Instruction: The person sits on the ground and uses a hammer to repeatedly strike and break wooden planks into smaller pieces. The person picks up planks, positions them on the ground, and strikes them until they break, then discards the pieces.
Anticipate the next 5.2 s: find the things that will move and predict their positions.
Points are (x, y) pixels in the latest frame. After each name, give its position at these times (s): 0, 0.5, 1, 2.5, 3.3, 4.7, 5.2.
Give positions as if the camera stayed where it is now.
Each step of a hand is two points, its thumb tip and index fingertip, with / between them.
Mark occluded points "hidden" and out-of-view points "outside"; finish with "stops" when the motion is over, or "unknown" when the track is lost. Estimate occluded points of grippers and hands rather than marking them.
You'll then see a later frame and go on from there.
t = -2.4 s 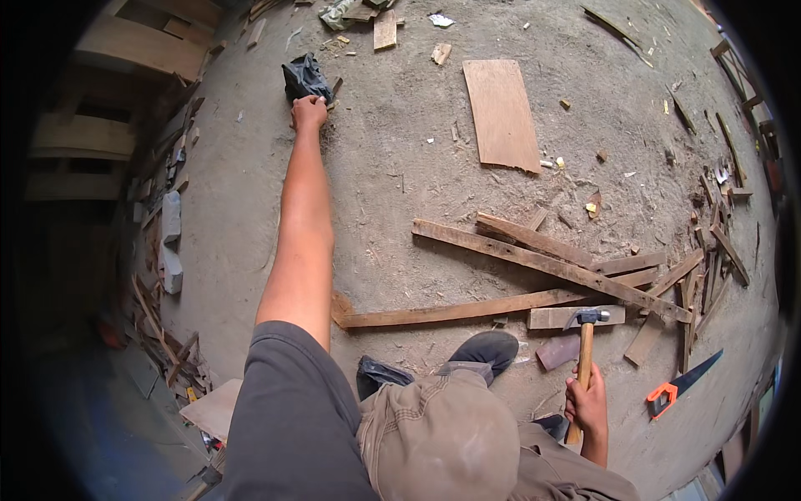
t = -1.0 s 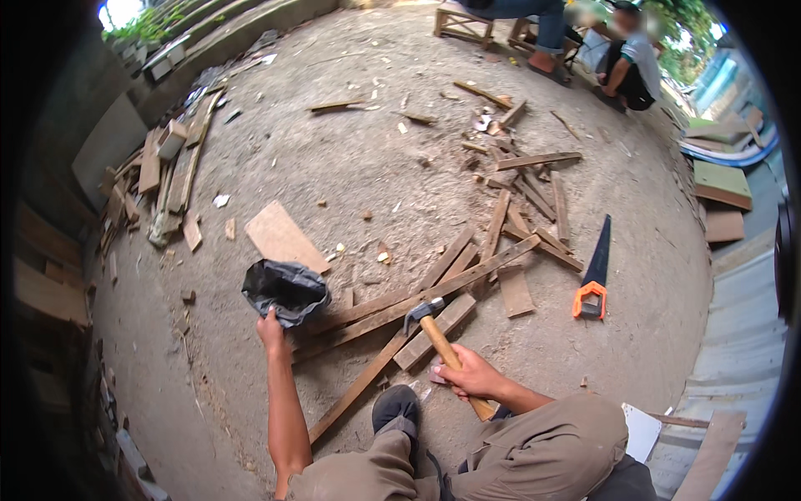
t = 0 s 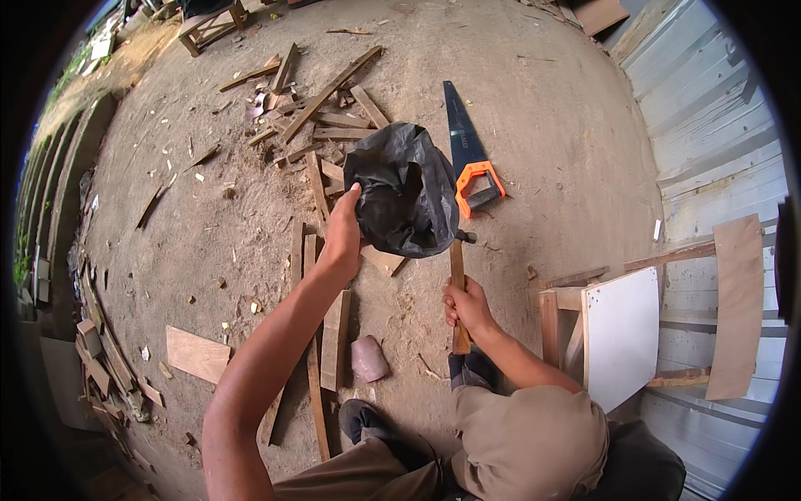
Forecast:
claw hammer with wooden handle: (458, 282) (467, 279) (403, 276) (452, 251) (385, 334) (385, 310) (385, 308)
black plastic bag: (402, 190) (412, 219) stops
long dark wooden plank: (295, 313) (317, 300) (318, 298) (335, 330) (299, 328) (297, 334) (314, 354)
left hand: (352, 189)/(370, 202) (311, 308)/(296, 299) (325, 307)/(306, 300) (329, 416)/(316, 393) (359, 364)/(356, 358) (306, 342)/(288, 333) (327, 360)/(311, 366)
right hand: (444, 286)/(449, 286) (455, 290)/(455, 290) (399, 292)/(397, 290) (487, 292)/(476, 276) (405, 356)/(397, 349) (386, 340)/(386, 329) (384, 333)/(384, 323)

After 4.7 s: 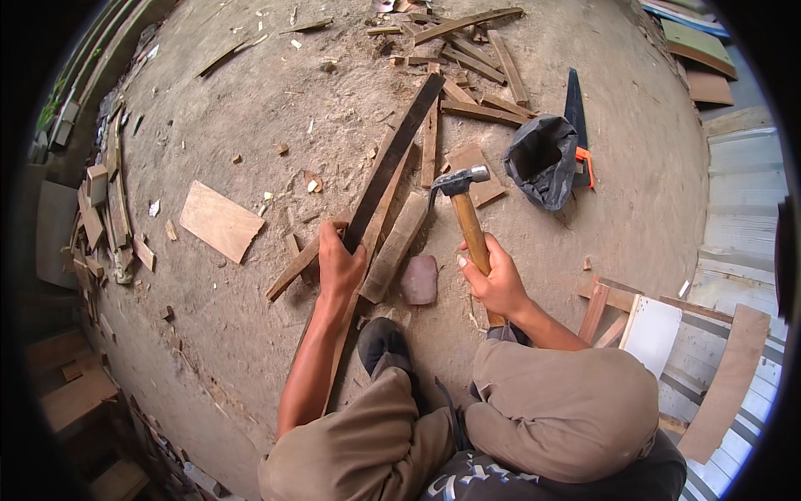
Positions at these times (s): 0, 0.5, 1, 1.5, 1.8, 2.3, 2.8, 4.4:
claw hammer with wooden handle: (473, 232) (470, 231) (485, 229) (487, 227) (491, 229) (502, 221) (514, 200) (564, 132)
long dark wooden plank: (357, 228) (361, 257) (372, 263) (381, 267) (391, 243) (391, 233) (383, 239) (385, 238)
left hand: (360, 241)/(344, 225) (369, 268)/(350, 269) (376, 273)/(363, 265) (389, 276)/(375, 260) (397, 257)/(387, 240) (408, 241)/(392, 226) (416, 250)/(389, 229) (409, 237)/(392, 227)
right hand: (463, 262)/(465, 251) (461, 254)/(461, 246) (468, 239)/(470, 246) (484, 229)/(476, 234) (491, 232)/(479, 240) (500, 227)/(486, 226) (510, 222)/(496, 206) (562, 173)/(532, 164)

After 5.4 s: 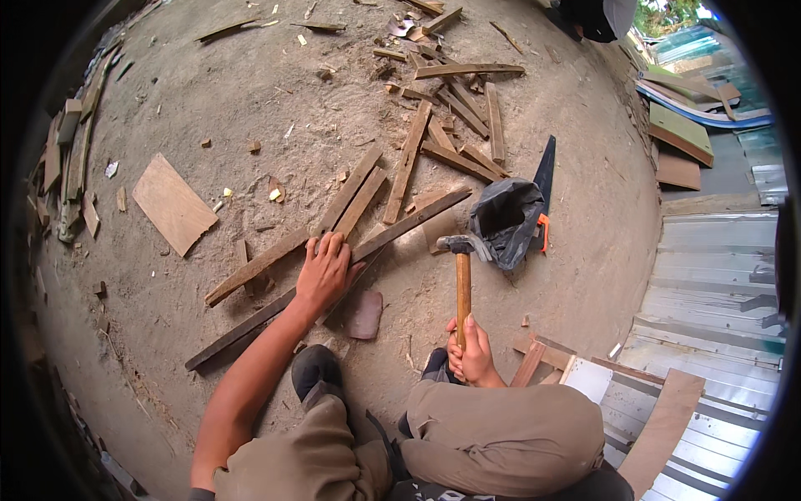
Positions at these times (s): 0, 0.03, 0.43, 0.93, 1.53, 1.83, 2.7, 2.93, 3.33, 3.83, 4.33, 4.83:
claw hammer with wooden handle: (463, 288) (467, 284) (621, 213) (553, 219) (475, 299) (575, 174) (470, 290) (459, 289) (446, 248) (440, 259) (438, 267) (517, 196)
long dark wooden plank: (338, 266) (339, 265) (333, 264) (333, 264) (336, 262) (338, 261) (333, 255) (317, 251) stops
left hand: (362, 266)/(347, 247) (361, 269)/(346, 250) (358, 267)/(342, 248) (357, 267)/(343, 245) (358, 262)/(344, 244) (355, 262)/(343, 245) (350, 261)/(343, 246) (339, 257)/(329, 242) (334, 234)/(315, 241) (335, 235)/(321, 246) stops
right hand: (470, 311)/(448, 325) (475, 312)/(451, 326) (604, 255)/(548, 220) (558, 263)/(512, 265) (480, 318)/(462, 334) (565, 222)/(522, 218) (473, 311)/(455, 328) (465, 312)/(447, 327) (451, 275)/(434, 291) (434, 286)/(432, 289) (435, 296)/(437, 300) (494, 248)/(487, 234)

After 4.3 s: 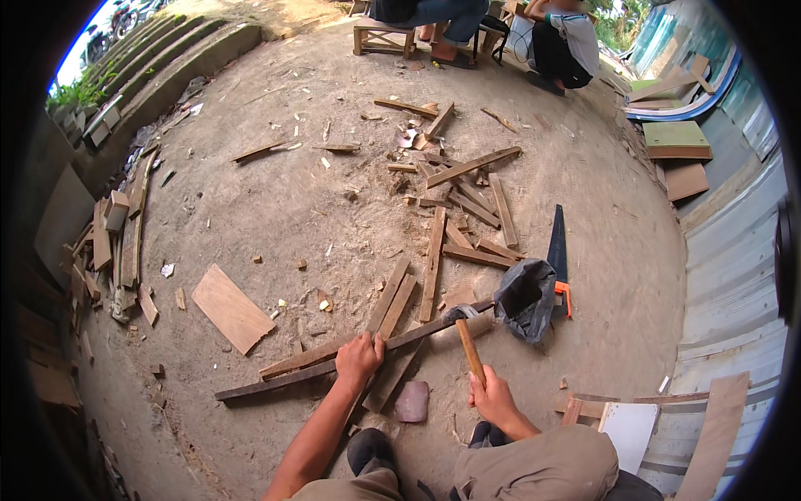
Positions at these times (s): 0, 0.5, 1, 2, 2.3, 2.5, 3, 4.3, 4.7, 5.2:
claw hammer with wooden handle: (471, 351) (520, 280) (499, 301) (488, 340) (477, 351) (503, 325) (474, 351) (481, 355) (481, 334) (505, 335)
right hand: (471, 376)/(474, 379) (506, 327)/(501, 317) (492, 343)/(491, 338) (492, 362)/(496, 367) (481, 373)/(488, 373) (493, 362)/(498, 365) (477, 374)/(483, 372) (482, 377)/(489, 378) (481, 361)/(490, 360) (489, 362)/(495, 364)

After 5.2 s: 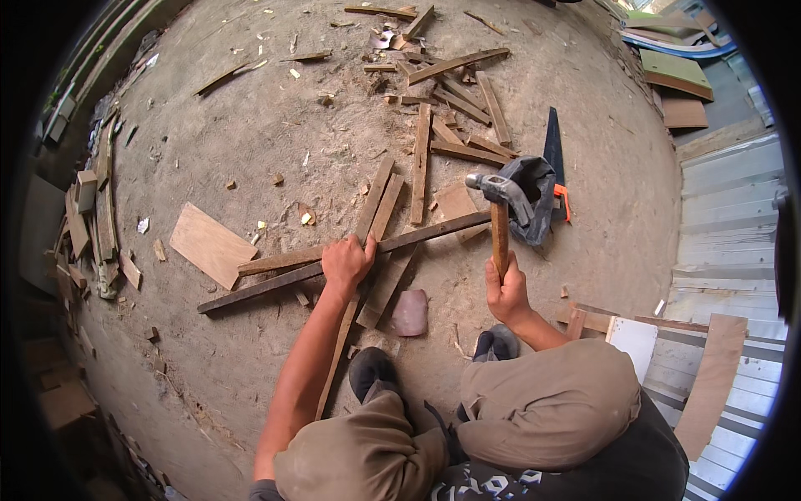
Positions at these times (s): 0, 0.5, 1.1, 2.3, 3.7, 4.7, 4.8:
claw hammer with wooden handle: (499, 235) (464, 249) (485, 236) (567, 202) (559, 231) (558, 220) (563, 228)
long dark wooden plank: (352, 256) (347, 256) (350, 254) (345, 158) (439, 204) (442, 204) (441, 214)
left hand: (372, 234)/(354, 249) (365, 237)/(348, 252) (365, 236)/(350, 253) (303, 167)/(322, 209) (416, 242)/(402, 253) (425, 243)/(413, 247) (421, 251)/(409, 252)
right hand: (484, 265)/(491, 268) (472, 273)/(481, 277) (478, 263)/(487, 271) (550, 224)/(545, 218) (568, 253)/(564, 257) (580, 243)/(568, 246) (579, 247)/(568, 251)

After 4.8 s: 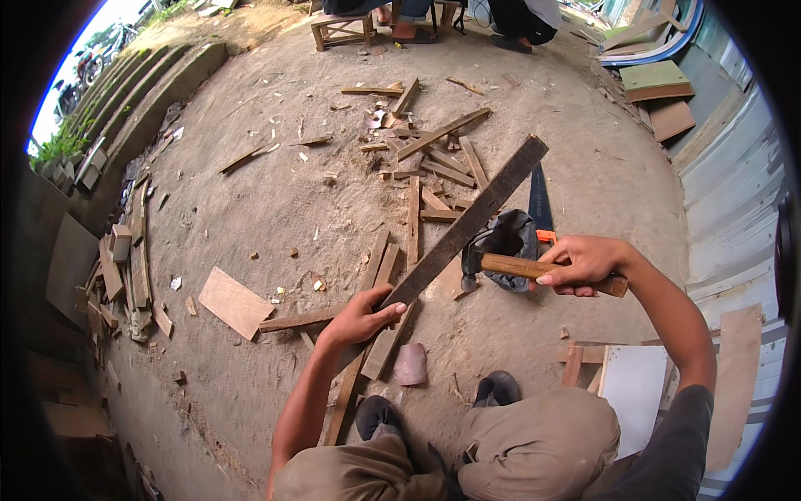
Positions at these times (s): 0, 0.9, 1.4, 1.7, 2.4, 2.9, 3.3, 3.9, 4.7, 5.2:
claw hammer with wooden handle: (528, 269) (473, 312) (450, 305) (447, 304) (439, 338) (437, 302) (441, 308) (411, 339) (419, 343) (415, 345)
long dark wooden plank: (423, 273) (387, 302) (369, 289) (359, 289) (356, 320) (367, 301) (345, 296) stops
left hand: (406, 305)/(401, 308) (315, 363)/(301, 375) (290, 362)/(274, 354) (286, 354)/(268, 347) (288, 367)/(262, 363) (349, 365)/(331, 381) (331, 350)/(319, 368) (372, 322)/(370, 313) (367, 334)/(380, 339) (364, 339)/(379, 347)
right hand: (543, 284)/(539, 290) (485, 311)/(486, 333) (466, 308)/(464, 331) (462, 307)/(458, 329) (445, 343)/(446, 357) (437, 301)/(428, 316) (441, 320)/(445, 329) (426, 357)/(429, 342) (425, 360)/(434, 347) (427, 363)/(429, 357)

